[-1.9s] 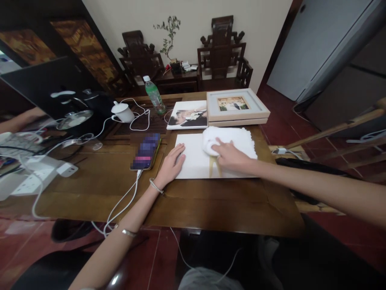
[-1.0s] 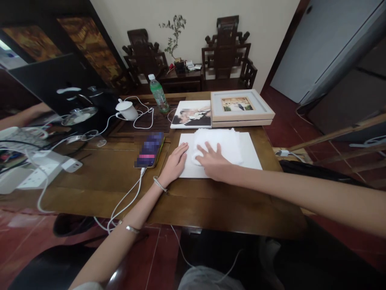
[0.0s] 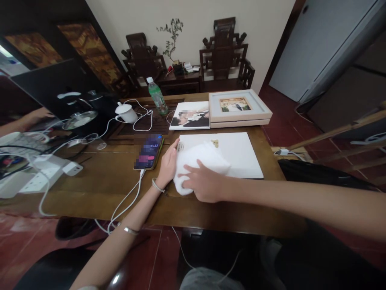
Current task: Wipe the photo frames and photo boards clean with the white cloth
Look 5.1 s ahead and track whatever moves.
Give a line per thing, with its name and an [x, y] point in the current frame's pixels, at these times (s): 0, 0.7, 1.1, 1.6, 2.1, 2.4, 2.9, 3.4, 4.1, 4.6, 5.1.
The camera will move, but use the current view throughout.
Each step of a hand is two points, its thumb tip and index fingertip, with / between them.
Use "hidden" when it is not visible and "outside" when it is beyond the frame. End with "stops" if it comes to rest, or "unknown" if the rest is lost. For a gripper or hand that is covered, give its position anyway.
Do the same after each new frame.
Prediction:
white cloth: [199, 164] [198, 134] [241, 135] [250, 165] [226, 144] [222, 167] [214, 137] [212, 167] [201, 161] [209, 133] [223, 139]
left hand: [175, 148]/[180, 139] [186, 156]/[188, 148] [186, 156]/[189, 148] [188, 158]/[189, 147] [187, 157]/[189, 148] [187, 157]/[188, 147] [187, 156]/[189, 147] [186, 157]/[190, 147] [174, 149]/[181, 139] [188, 157]/[189, 148] [188, 158]/[190, 148]
right hand: [196, 187]/[186, 191] [187, 142]/[183, 141] [237, 140]/[231, 143] [256, 183]/[249, 187] [217, 157]/[207, 154] [218, 192]/[203, 192] [207, 151]/[196, 149] [204, 188]/[195, 188] [199, 184]/[190, 188] [195, 145]/[192, 144] [216, 137]/[209, 138]

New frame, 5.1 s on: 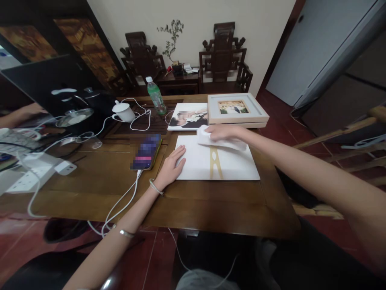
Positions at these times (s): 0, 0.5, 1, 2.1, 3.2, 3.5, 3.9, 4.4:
white cloth: [221, 141] [253, 168] [242, 136] [226, 146] [215, 160] [217, 166] [211, 144] [206, 162]
left hand: [186, 159]/[189, 149] [186, 159]/[189, 150] [186, 159]/[188, 149] [186, 159]/[189, 149] [186, 159]/[190, 149] [186, 159]/[189, 149] [181, 153]/[185, 145] [178, 152]/[183, 144]
right hand: [215, 139]/[208, 139] [263, 187]/[255, 191] [241, 148]/[239, 147] [217, 163]/[206, 160] [211, 184]/[199, 182] [214, 185]/[208, 188] [200, 161]/[190, 155] [214, 175]/[211, 182]

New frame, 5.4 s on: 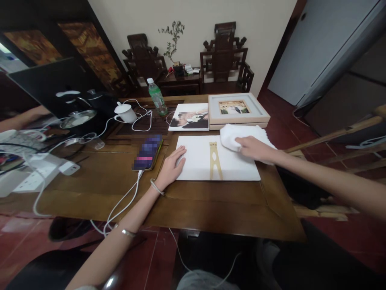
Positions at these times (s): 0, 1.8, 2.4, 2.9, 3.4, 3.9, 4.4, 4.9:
white cloth: [245, 139] [241, 145] [200, 137] [216, 153] [210, 144] [200, 167] [234, 151] [263, 151]
left hand: [186, 158]/[188, 151] [186, 158]/[189, 151] [185, 159]/[189, 151] [186, 158]/[189, 151] [184, 155]/[188, 149] [174, 151]/[180, 141] [186, 158]/[187, 151] [182, 157]/[180, 147]
right hand: [241, 151]/[236, 152] [233, 144]/[227, 143] [191, 136]/[190, 136] [213, 171]/[207, 172] [199, 157]/[194, 155] [201, 191]/[191, 195] [229, 170]/[220, 171] [260, 167]/[255, 170]

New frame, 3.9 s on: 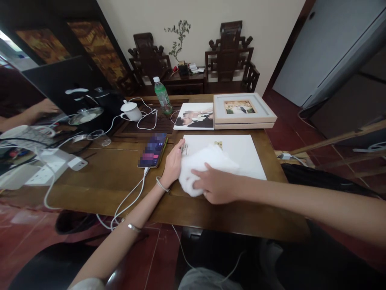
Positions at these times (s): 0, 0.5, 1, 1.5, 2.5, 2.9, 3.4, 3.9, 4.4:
white cloth: [206, 166] [240, 152] [269, 151] [264, 157] [324, 132] [284, 160] [254, 149] [253, 164] [253, 164]
dark wedding photo board with white back: [221, 157] [221, 157] [222, 159] [218, 157] [262, 133] [231, 181] [194, 171] [186, 166] [184, 163]
left hand: [180, 150]/[185, 140] [191, 157]/[192, 150] [187, 156]/[185, 146] [163, 142]/[173, 135] [210, 196]/[213, 186] [213, 227]/[205, 202] [186, 208]/[176, 189] [181, 196]/[172, 180] [180, 194]/[171, 179]
right hand: [206, 190]/[196, 193] [234, 170]/[226, 171] [266, 168]/[261, 170] [256, 170]/[255, 173] [296, 104]/[308, 89] [263, 134]/[261, 134] [262, 161]/[250, 163] [219, 128]/[219, 130] [199, 130]/[198, 121]

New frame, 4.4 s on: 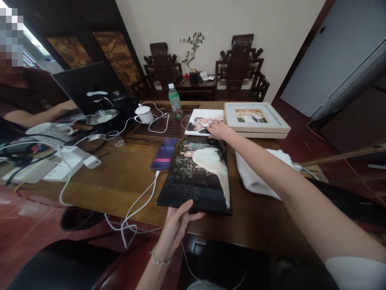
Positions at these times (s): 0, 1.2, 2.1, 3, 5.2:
dark wedding photo board with white back: [199, 170] [199, 158] [206, 126] [209, 123] [209, 123]
white couple portrait photo board: [206, 122] [204, 117] [225, 95] [238, 141] hidden
left hand: [192, 201]/[183, 184] [191, 180]/[186, 175] [201, 137]/[198, 137] [258, 187]/[245, 160] unknown
right hand: [210, 137]/[208, 128] [216, 123]/[209, 117] [272, 114]/[253, 98] [294, 153]/[267, 142] unknown

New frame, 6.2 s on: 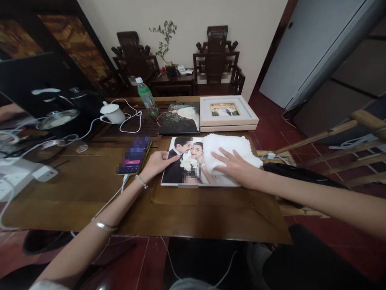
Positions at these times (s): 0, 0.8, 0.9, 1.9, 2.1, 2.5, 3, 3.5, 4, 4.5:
white cloth: [230, 155] [230, 156] [230, 157] [227, 168] [219, 147] [224, 168] [209, 141] [217, 180] [205, 139] [213, 177]
left hand: [180, 158]/[172, 162] [183, 164]/[184, 151] [183, 165]/[186, 151] [183, 163]/[185, 150] [184, 164]/[185, 151] [184, 163]/[185, 151] [183, 163]/[184, 150] [179, 160]/[181, 147] unknown
right hand: [234, 169]/[214, 170] [229, 172]/[217, 174] [229, 172]/[217, 174] [235, 192]/[212, 191] [223, 161]/[203, 161] [228, 192]/[205, 190] [207, 152]/[195, 154] [221, 204]/[195, 203] [198, 152]/[191, 153] [216, 200]/[192, 199]

